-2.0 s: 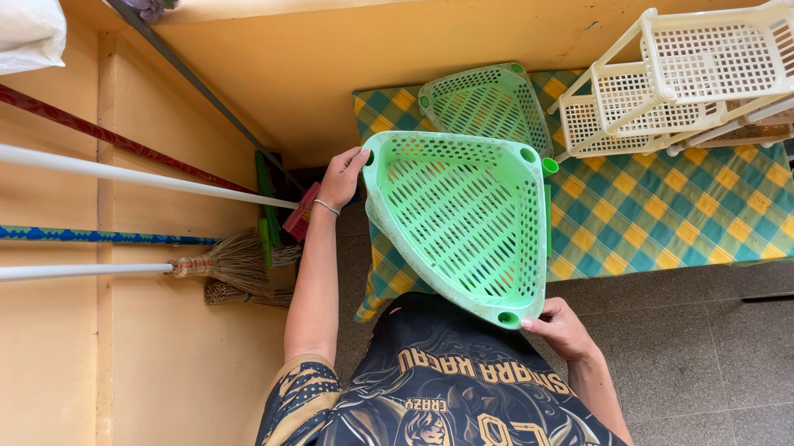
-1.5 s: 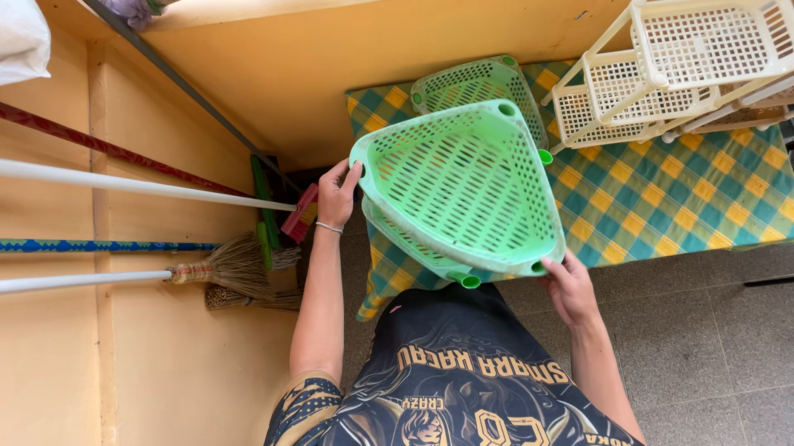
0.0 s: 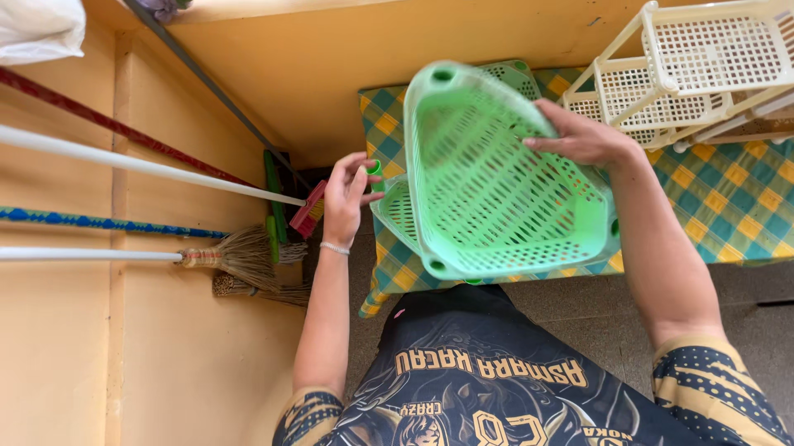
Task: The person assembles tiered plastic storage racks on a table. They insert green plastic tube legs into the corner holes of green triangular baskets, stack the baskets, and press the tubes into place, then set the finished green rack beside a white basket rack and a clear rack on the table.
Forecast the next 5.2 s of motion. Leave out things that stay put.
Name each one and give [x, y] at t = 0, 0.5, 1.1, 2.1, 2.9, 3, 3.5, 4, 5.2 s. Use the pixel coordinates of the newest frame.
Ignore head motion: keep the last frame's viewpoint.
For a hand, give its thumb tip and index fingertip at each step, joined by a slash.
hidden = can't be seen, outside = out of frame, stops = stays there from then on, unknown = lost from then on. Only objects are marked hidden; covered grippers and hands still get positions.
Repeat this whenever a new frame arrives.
green triangular basket with open corner holes: [502, 186] [477, 207] [495, 158] [484, 188] [472, 199] [472, 200] [461, 208] [456, 205] [437, 190]
left hand: [363, 171]/[368, 159] [373, 157]/[373, 155] [373, 119]/[381, 134] [372, 154]/[372, 151] [363, 155]/[363, 156] [361, 156]/[361, 156] [341, 164]/[346, 160] [450, 289]/[452, 281] [431, 257]/[447, 256]
right hand: [527, 143]/[522, 120] [488, 138]/[487, 114] [584, 103]/[568, 108] [586, 137]/[578, 124] [573, 149]/[562, 144] [572, 151]/[560, 144] [564, 153]/[550, 153] [551, 151]/[534, 149] [527, 141]/[512, 141]

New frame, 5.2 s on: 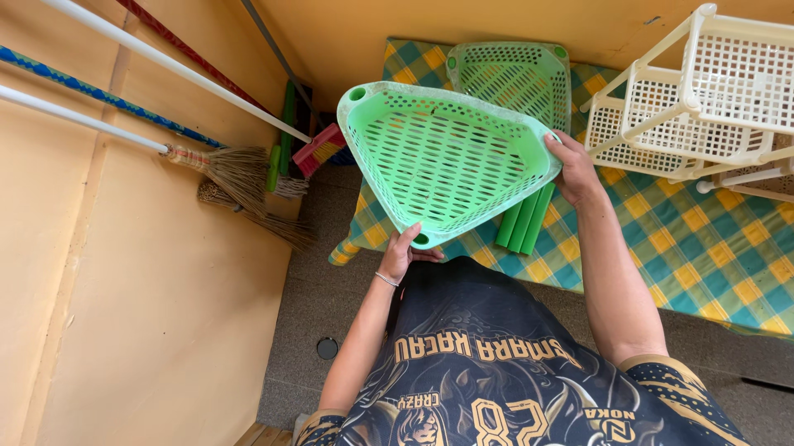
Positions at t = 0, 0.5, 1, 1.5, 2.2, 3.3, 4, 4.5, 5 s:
green triangular basket with open corner holes: [444, 161] [444, 163] [446, 176] [451, 187] [461, 197] [434, 201] [422, 191] [419, 187] [419, 183]
left hand: [416, 224]/[435, 230] [416, 228]/[411, 204] [338, 168]/[354, 176] [363, 112]/[383, 111] [375, 129]/[394, 125] [369, 214]/[333, 201] [373, 218]/[351, 203] [374, 213]/[352, 195] [377, 209]/[355, 191]
right hand: [551, 136]/[538, 133] [548, 134]/[528, 138] [561, 144]/[532, 147] [562, 162]/[540, 158] [578, 170]/[557, 162] [553, 160]/[548, 167] [547, 162]/[549, 164] [504, 232]/[524, 241] [536, 226]/[555, 208]

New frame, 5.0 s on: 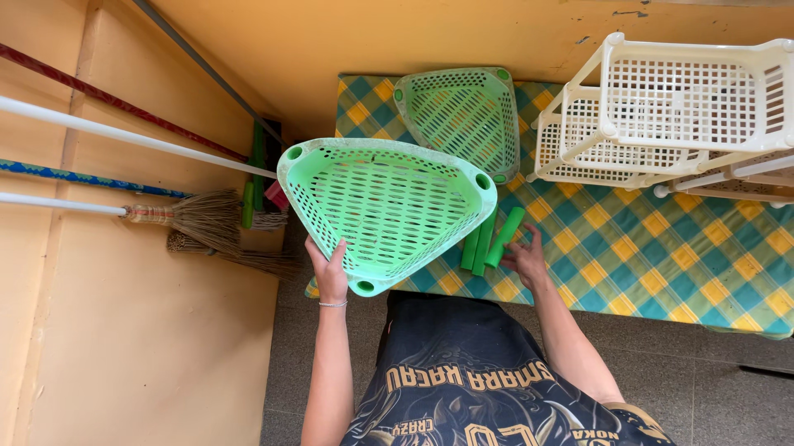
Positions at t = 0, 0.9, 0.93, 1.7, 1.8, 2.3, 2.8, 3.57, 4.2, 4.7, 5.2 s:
green triangular basket with open corner holes: [382, 211] [387, 212] [387, 213] [412, 207] [417, 205] [422, 207] [422, 206] [411, 210] [399, 212] [387, 214] [386, 209]
green plastic tube: [504, 237] [531, 219] [531, 219] [342, 266] [340, 267] [341, 285] [348, 300] [356, 300] stops
green plastic tube: [484, 244] [484, 244] [484, 244] [484, 244] [484, 244] [484, 244] [484, 244] [484, 244] [498, 237] [576, 217] [542, 154]
left hand: [342, 241]/[321, 225] [350, 244]/[314, 228] [351, 244]/[314, 227] [382, 262]/[390, 248] [390, 267]/[408, 263] [409, 276]/[427, 270] [408, 273]/[426, 277] [392, 275]/[408, 268] [375, 277]/[390, 271] [363, 282]/[379, 266] [362, 271]/[379, 253]
right hand: [505, 239]/[523, 219] [546, 202]/[535, 206] [548, 202]/[537, 206] [416, 279]/[410, 267] [410, 278]/[403, 266] [400, 298]/[398, 289] [394, 307]/[393, 300] [510, 240]/[512, 241] [483, 245]/[494, 243] [529, 233]/[537, 229] [498, 172]/[512, 166]

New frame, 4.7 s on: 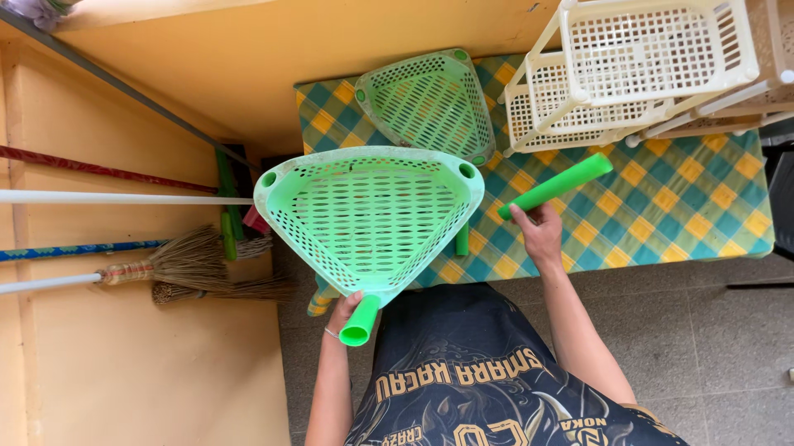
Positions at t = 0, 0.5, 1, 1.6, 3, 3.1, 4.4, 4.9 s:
green triangular basket with open corner holes: [368, 218] [366, 214] [362, 213] [362, 218] [387, 217] [387, 217] [422, 210] [423, 210]
green plastic tube: [556, 186] [514, 133] [474, 152] [474, 156] [489, 148] stops
green plastic tube: [462, 240] [462, 240] [462, 240] [462, 240] [563, 188] [568, 180] [281, 158] [283, 166]
left hand: [360, 290]/[372, 270] [356, 279]/[369, 257] [356, 281]/[366, 257] [354, 288]/[365, 266] [263, 223]/[267, 221] [262, 196]/[263, 191] [314, 152]/[347, 162] [317, 156]/[347, 162]
right hand: [512, 207]/[519, 201] [470, 154]/[483, 146] [455, 165]/[467, 158] [453, 173]/[464, 160] [549, 205]/[545, 195] [552, 198]/[548, 183] [308, 174]/[319, 164] [314, 183]/[322, 173]

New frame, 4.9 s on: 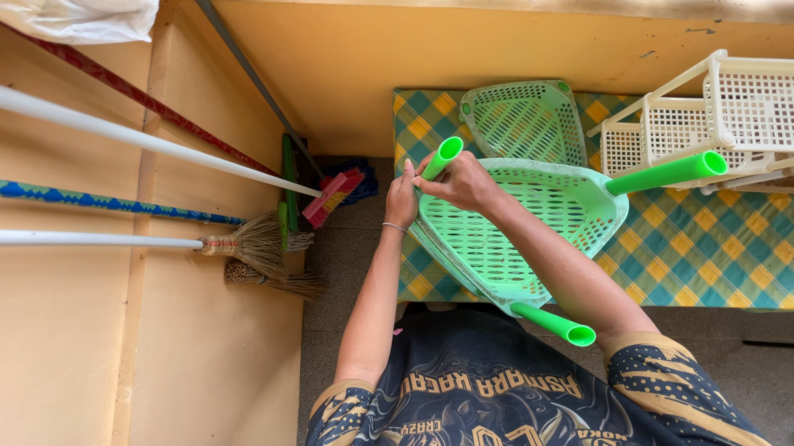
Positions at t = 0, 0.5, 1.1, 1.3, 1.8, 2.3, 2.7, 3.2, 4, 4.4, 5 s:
green triangular basket with open corner holes: [519, 227] [517, 230] [491, 232] [489, 234] [492, 230] [492, 230] [498, 229] [494, 260] stops
green triangular basket with capped corners: [526, 124] [526, 124] [526, 124] [526, 124] [527, 131] [555, 107] [696, 42] outside [663, 135] [538, 92] [633, 132]
left hand: [407, 161]/[427, 171] [404, 162]/[422, 178] [359, 177]/[370, 171] [338, 191]/[338, 189] [372, 231]/[341, 217] [368, 227]/[354, 211] [383, 216]/[368, 200] [331, 203]/[326, 194] [492, 193]/[483, 110] [403, 163]/[383, 123] [550, 226]/[495, 173]
right hand: [418, 185]/[424, 177] [416, 197]/[417, 171] [636, 208]/[623, 213] [580, 195]/[568, 197] [543, 168]/[542, 172] [583, 168]/[586, 168] [709, 147]/[712, 152] outside outside outside [636, 205]/[618, 148]

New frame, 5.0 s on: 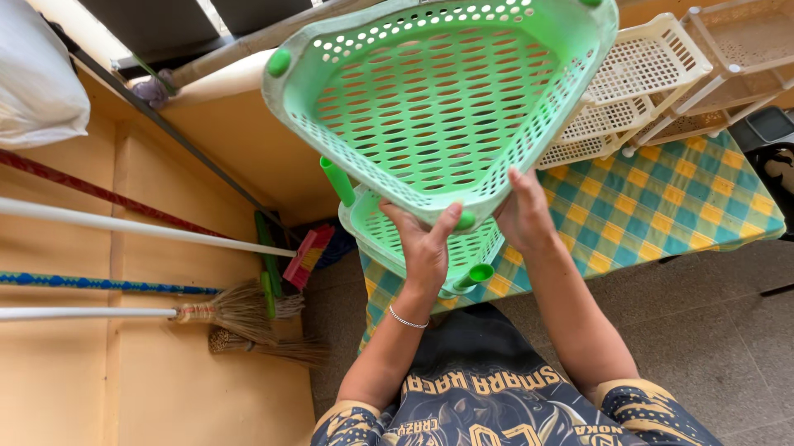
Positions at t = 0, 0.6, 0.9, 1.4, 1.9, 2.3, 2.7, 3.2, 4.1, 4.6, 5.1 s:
green triangular basket with open corner holes: [416, 242] [416, 242] [416, 242] [416, 242] [416, 242] [416, 242] [416, 242] [420, 244] [428, 215] [424, 222] [425, 225]
green triangular basket with capped corners: [440, 105] [453, 161] [457, 167] [460, 173] [472, 175] [473, 177] [472, 177] [472, 159] [456, 125] [446, 138] [437, 139]
green triangular basket with fitted legs: [397, 260] [397, 260] [397, 260] [397, 260] [397, 260] [397, 260] [397, 260] [414, 277] [420, 250] stops
green plastic tube: [474, 276] [474, 276] [468, 278] hidden hidden hidden [495, 227] stops
green plastic tube: [337, 181] [337, 181] [337, 181] [337, 181] [337, 181] [337, 181] [337, 181] [349, 210] [349, 205] [349, 205] hidden
left hand: [456, 209]/[402, 181] [481, 287]/[463, 257] [501, 291]/[497, 260] [502, 297]/[500, 253] [514, 280]/[508, 236] [511, 287]/[507, 240] [285, 186]/[317, 172] [309, 157]/[343, 136] [326, 147]/[334, 142] [311, 153]/[322, 148] [301, 160]/[318, 150]
right hand: [514, 170]/[496, 135] [551, 198]/[505, 174] [544, 212]/[505, 185] [541, 220]/[507, 192] [554, 227]/[527, 190] [552, 228]/[525, 192] [549, 220]/[520, 190] [583, 173]/[538, 149] [567, 116]/[524, 105] [556, 143]/[517, 130] [548, 219]/[512, 194]

